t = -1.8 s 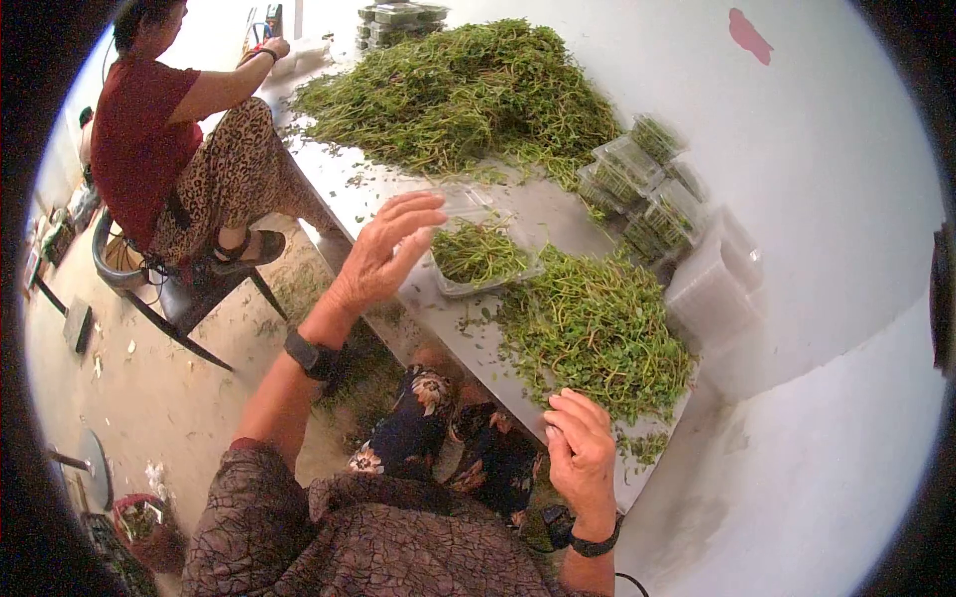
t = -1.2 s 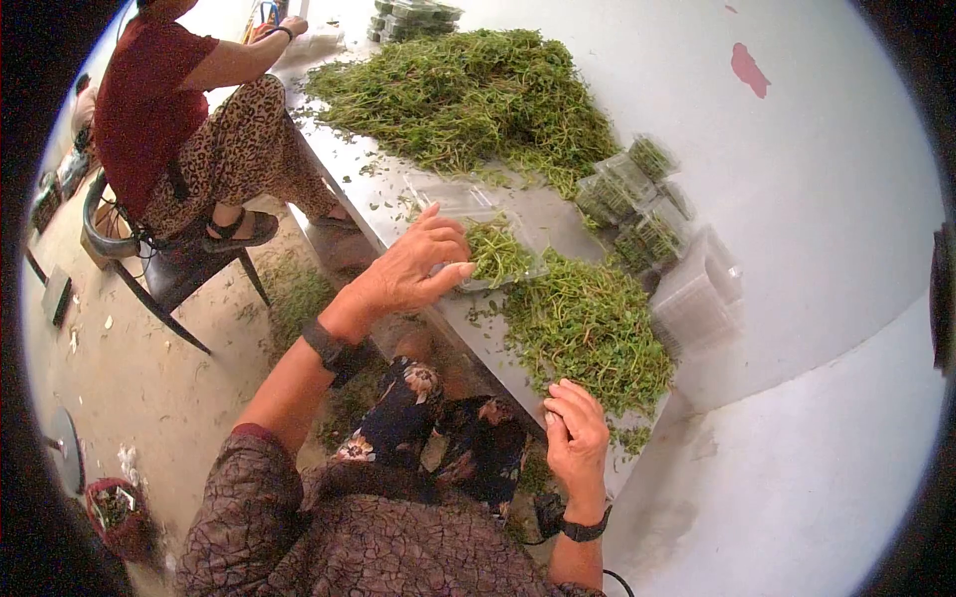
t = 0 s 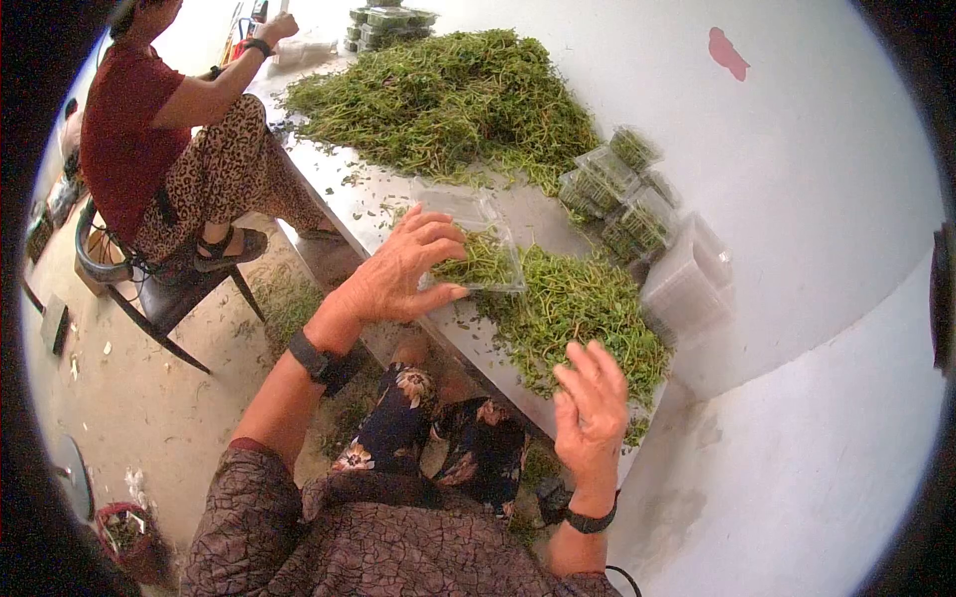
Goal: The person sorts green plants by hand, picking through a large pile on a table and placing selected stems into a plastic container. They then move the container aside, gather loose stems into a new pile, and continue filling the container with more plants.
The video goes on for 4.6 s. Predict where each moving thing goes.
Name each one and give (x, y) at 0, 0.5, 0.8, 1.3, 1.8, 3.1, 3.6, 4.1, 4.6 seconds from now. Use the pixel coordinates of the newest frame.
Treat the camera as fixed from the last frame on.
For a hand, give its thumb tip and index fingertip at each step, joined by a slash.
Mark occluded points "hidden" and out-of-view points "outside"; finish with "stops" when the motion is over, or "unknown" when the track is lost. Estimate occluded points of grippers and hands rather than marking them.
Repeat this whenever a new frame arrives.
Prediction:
left hand: (459, 294)/(462, 260) (461, 299)/(464, 255) (465, 300)/(468, 255) (463, 299)/(455, 264) (456, 295)/(455, 258) (435, 293)/(442, 258) (409, 219)/(422, 207) (415, 212)/(427, 204) (417, 212)/(428, 201)
right hand: (556, 393)/(557, 371) (483, 281)/(492, 261) (476, 284)/(478, 267) (488, 278)/(494, 268) (475, 267)/(476, 258) (490, 282)/(485, 271) (564, 282)/(562, 265) (516, 278)/(513, 264) (570, 261)/(567, 245)

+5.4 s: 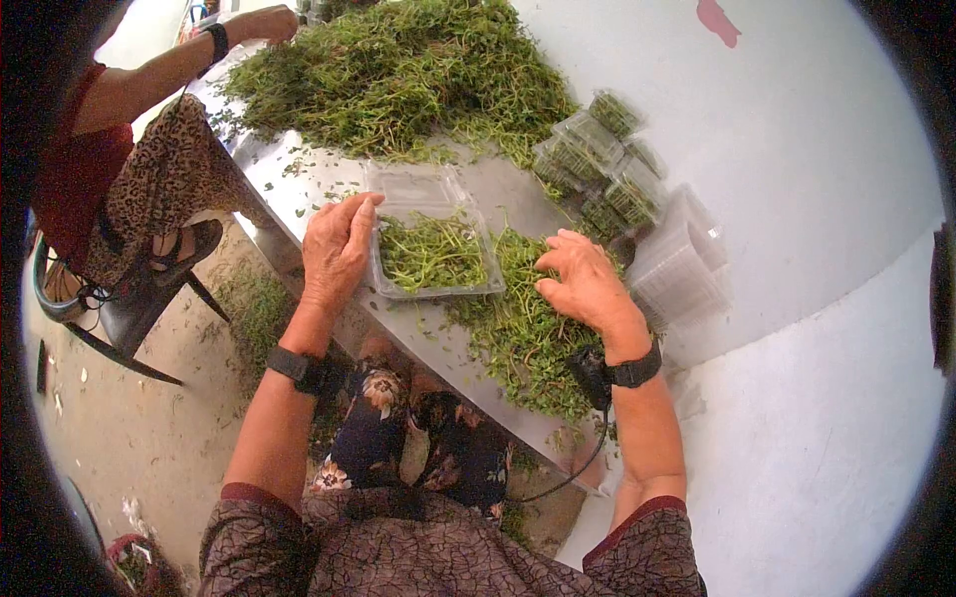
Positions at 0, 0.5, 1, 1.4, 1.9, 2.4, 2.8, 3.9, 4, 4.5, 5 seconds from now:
green plant stem: hidden (572, 256) (480, 231) (419, 221) hidden hidden hidden hidden hidden hidden hidden
green plant stem: hidden hidden hidden hidden hidden hidden hidden (521, 218) (495, 212) (417, 219) hidden
right hand: (549, 279)/(546, 270) (579, 269)/(574, 268) (510, 232)/(507, 227) (441, 217)/(436, 214) (431, 232)/(430, 226) (540, 266)/(538, 255) (539, 270)/(549, 269) (540, 227)/(539, 217) (515, 219)/(514, 208) (434, 224)/(431, 217) (433, 241)/(420, 231)

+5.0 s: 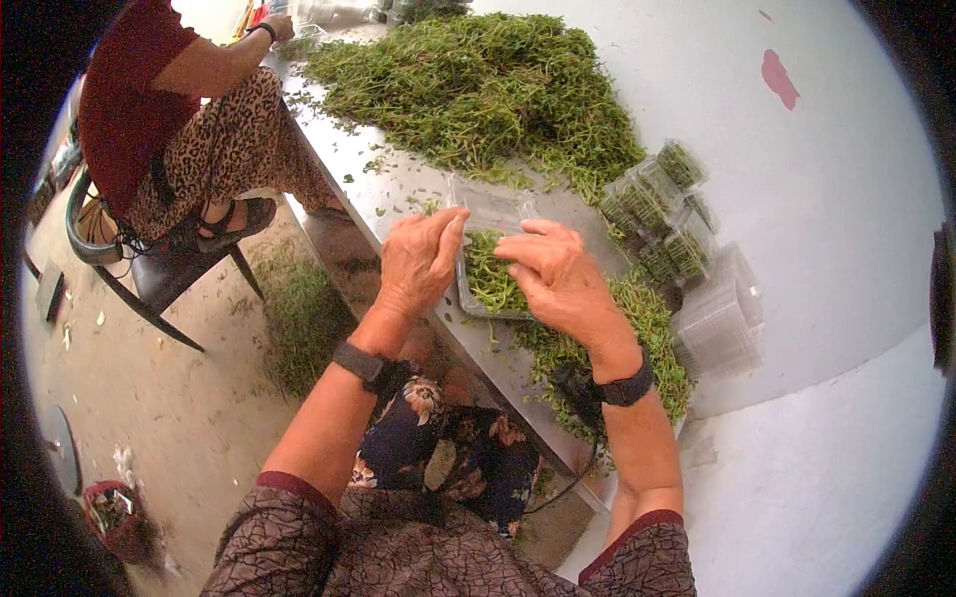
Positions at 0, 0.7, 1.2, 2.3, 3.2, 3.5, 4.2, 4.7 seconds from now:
left hand: (460, 222)/(462, 216) (451, 220)/(460, 209) (496, 253)/(501, 251) (548, 297)/(536, 284) (560, 292)/(546, 272) (569, 290)/(565, 267) (569, 302)/(586, 284) (596, 378)/(621, 368)
right hand: (517, 266)/(506, 254) (606, 379)/(608, 351) (620, 480)/(629, 461) (613, 483)/(620, 467) stops

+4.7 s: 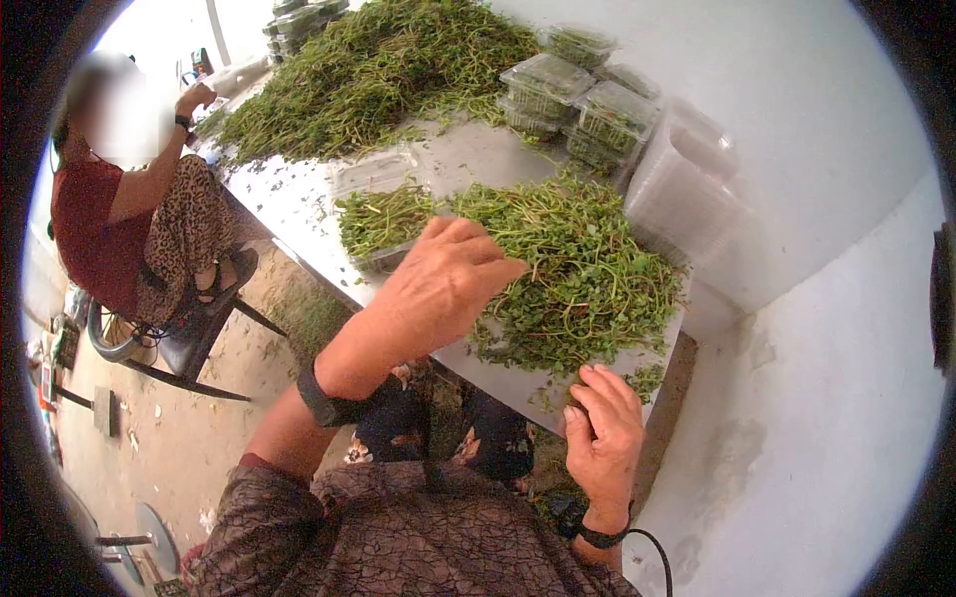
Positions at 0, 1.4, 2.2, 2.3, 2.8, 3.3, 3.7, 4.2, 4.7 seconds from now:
thin brownish plant stem: hidden (499, 215) (374, 184) (370, 176) (368, 162) hidden hidden hidden hidden
left hand: (486, 290)/(513, 270) (470, 263)/(494, 218) (356, 232)/(360, 191) (357, 230)/(355, 189) (362, 224)/(341, 178) (396, 266)/(392, 230) (409, 275)/(407, 242) (431, 266)/(432, 215) (391, 264)/(393, 229)

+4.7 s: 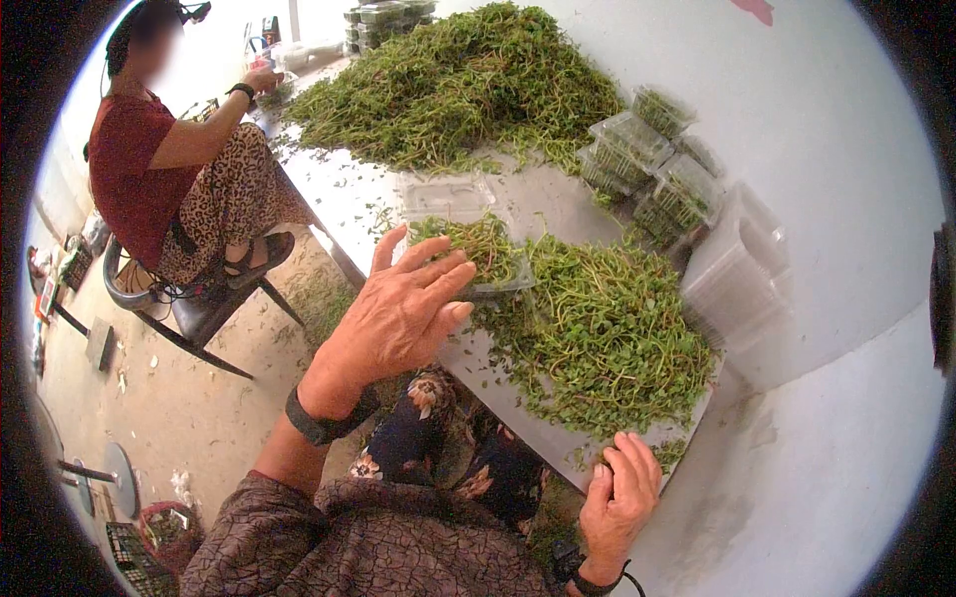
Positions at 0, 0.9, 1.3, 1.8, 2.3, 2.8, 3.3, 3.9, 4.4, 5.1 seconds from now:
left hand: (465, 306)/(471, 268) (384, 243)/(391, 209) (389, 225)/(386, 200) (397, 215)/(394, 193) (397, 214)/(397, 196) (399, 215)/(401, 198) (401, 216)/(405, 202) (402, 220)/(409, 205) (399, 215)/(405, 203) (390, 222)/(391, 202)
right hand: (603, 470)/(610, 455) (601, 469)/(609, 453) (603, 468)/(610, 453) (608, 449)/(613, 426) (494, 327)/(491, 295) (458, 296)/(456, 274) (447, 278)/(447, 267) (512, 236)/(488, 218) (518, 243)/(501, 228) (613, 304)/(612, 295)

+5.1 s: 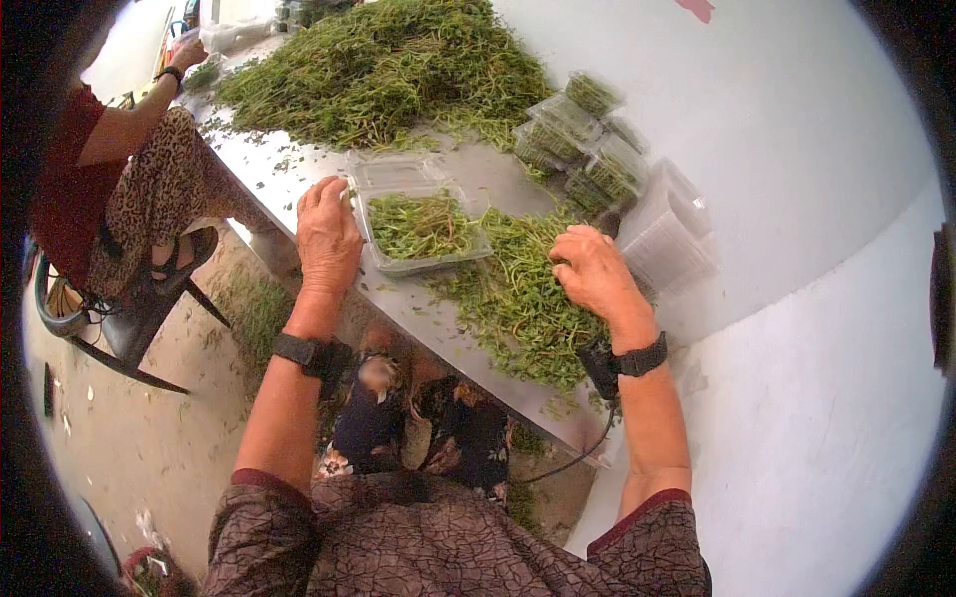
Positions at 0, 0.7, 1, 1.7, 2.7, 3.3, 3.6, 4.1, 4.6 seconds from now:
long leafy plant sprig: hidden hidden hidden hidden (510, 168) (477, 151) (466, 158) (433, 186) (416, 205)
left hand: (341, 202)/(341, 182) (348, 207)/(347, 199) stops
right hand: (560, 269)/(558, 261) (588, 249)/(585, 249) (575, 264)/(575, 259) (570, 232)/(566, 223) (528, 160)/(524, 153) (506, 135)/(501, 130) (492, 143)/(488, 140) (448, 185)/(449, 183) (437, 201)/(433, 192)

